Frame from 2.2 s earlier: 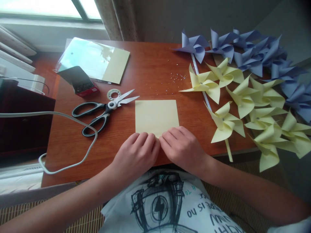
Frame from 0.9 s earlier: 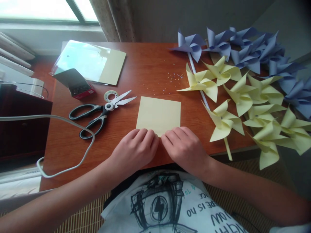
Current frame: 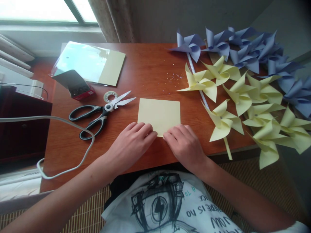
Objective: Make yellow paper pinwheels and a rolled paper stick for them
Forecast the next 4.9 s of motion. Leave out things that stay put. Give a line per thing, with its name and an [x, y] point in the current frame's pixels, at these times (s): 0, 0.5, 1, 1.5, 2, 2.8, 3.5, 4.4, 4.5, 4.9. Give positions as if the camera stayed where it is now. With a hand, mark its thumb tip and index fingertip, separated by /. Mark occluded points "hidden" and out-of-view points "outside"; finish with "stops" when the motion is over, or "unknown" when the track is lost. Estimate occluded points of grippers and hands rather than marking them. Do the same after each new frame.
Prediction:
yellow paper sheet: [159, 118] [156, 119] [155, 119] [156, 120] [156, 120] [154, 120] stops
left hand: [150, 139]/[153, 137] [149, 138]/[150, 140] [149, 139]/[149, 141] [149, 138]/[149, 140] [148, 137]/[147, 140] [143, 140]/[143, 143] [141, 146]/[148, 140] [144, 144]/[148, 142] stops

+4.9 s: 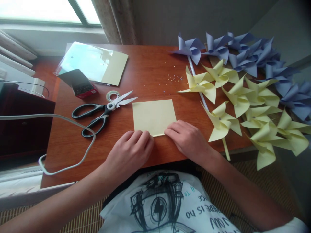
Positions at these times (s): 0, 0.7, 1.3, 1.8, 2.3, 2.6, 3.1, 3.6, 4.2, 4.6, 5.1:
left hand: [144, 141]/[148, 140] [144, 136]/[145, 138] [143, 140]/[147, 138] [142, 139]/[144, 139] [141, 139]/[145, 139] [149, 138]/[151, 137] [148, 136]/[150, 137] [150, 137]/[149, 139] [149, 139]/[153, 138] [151, 139]/[153, 138] [152, 138]/[154, 137]
right hand: [170, 133]/[167, 137] [169, 132]/[167, 134] [170, 133]/[168, 134] [171, 133]/[169, 136] [170, 134]/[170, 140] [169, 134]/[170, 140] [171, 134]/[169, 137] [170, 134]/[169, 137] [171, 135]/[167, 136] [169, 133]/[167, 135] [163, 135]/[162, 136]

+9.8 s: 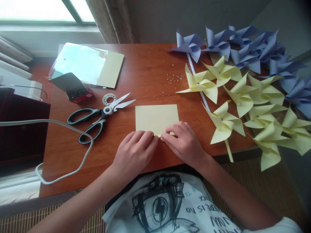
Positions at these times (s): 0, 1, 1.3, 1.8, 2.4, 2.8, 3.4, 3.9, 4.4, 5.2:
left hand: [154, 142]/[157, 139] [150, 139]/[153, 137] [150, 137]/[153, 136] [149, 137]/[152, 136] [149, 136]/[149, 137] [148, 137]/[149, 136] [149, 136]/[150, 136] [150, 135]/[151, 134] [149, 134]/[150, 134] [153, 133]/[150, 134]
right hand: [163, 137]/[164, 139] [165, 133]/[163, 134] [166, 132]/[163, 134] [166, 131]/[163, 132] [167, 130]/[164, 131] [166, 131]/[164, 133] [165, 130]/[164, 130] [164, 128]/[164, 130] [163, 129]/[164, 130] [162, 132]/[164, 132]

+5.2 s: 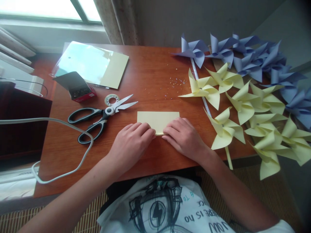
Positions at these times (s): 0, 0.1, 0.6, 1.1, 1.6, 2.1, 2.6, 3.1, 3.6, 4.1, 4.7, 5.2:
yellow paper sheet: [158, 123] [159, 124] [158, 126] [160, 127] [161, 127] [162, 134] [162, 132] [162, 131] [162, 134] [163, 132] [159, 133] [165, 137]
left hand: [154, 136]/[151, 137] [154, 137]/[151, 137] [152, 138]/[152, 138] [150, 137]/[151, 137] [149, 130]/[153, 127] [153, 129]/[156, 127] [156, 127]/[156, 127] [158, 130]/[154, 131] [158, 131]/[156, 131] [155, 131]/[156, 132] [160, 130]/[154, 127] [155, 128]/[163, 126]
right hand: [163, 136]/[165, 135] [163, 136]/[165, 136] [164, 135]/[166, 136] [169, 133]/[168, 137] [172, 128]/[168, 127] [174, 130]/[171, 128] [173, 130]/[170, 128] [174, 133]/[170, 133] [177, 134]/[170, 132] [175, 135]/[172, 135] [173, 137]/[166, 137] [169, 144]/[160, 141]

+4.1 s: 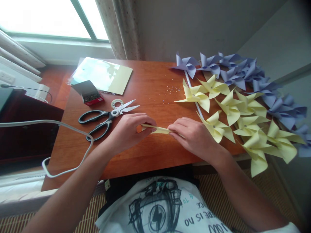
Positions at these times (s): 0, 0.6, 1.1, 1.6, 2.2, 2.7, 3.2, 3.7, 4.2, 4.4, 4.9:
yellow paper sheet: [161, 130] [158, 130] [162, 131] [158, 129] [154, 125] [151, 121] [150, 128] [148, 126] [152, 129] [152, 129] [151, 125]
left hand: [155, 128]/[155, 130] [158, 125]/[154, 124] [154, 122]/[160, 123] [159, 128]/[156, 126] [158, 126]/[153, 121] [159, 127]/[154, 122] [151, 123]/[151, 120] [153, 123]/[150, 121] [151, 121]/[156, 120] [150, 122]/[156, 120] [153, 122]/[153, 120]
right hand: [171, 133]/[169, 133] [169, 133]/[164, 134] [166, 136]/[158, 135] [162, 134]/[153, 136] [161, 133]/[154, 135] [154, 137]/[149, 137] [158, 137]/[150, 142] [154, 138]/[150, 140] [156, 139]/[150, 145] [158, 141]/[153, 147] [160, 140]/[154, 142]

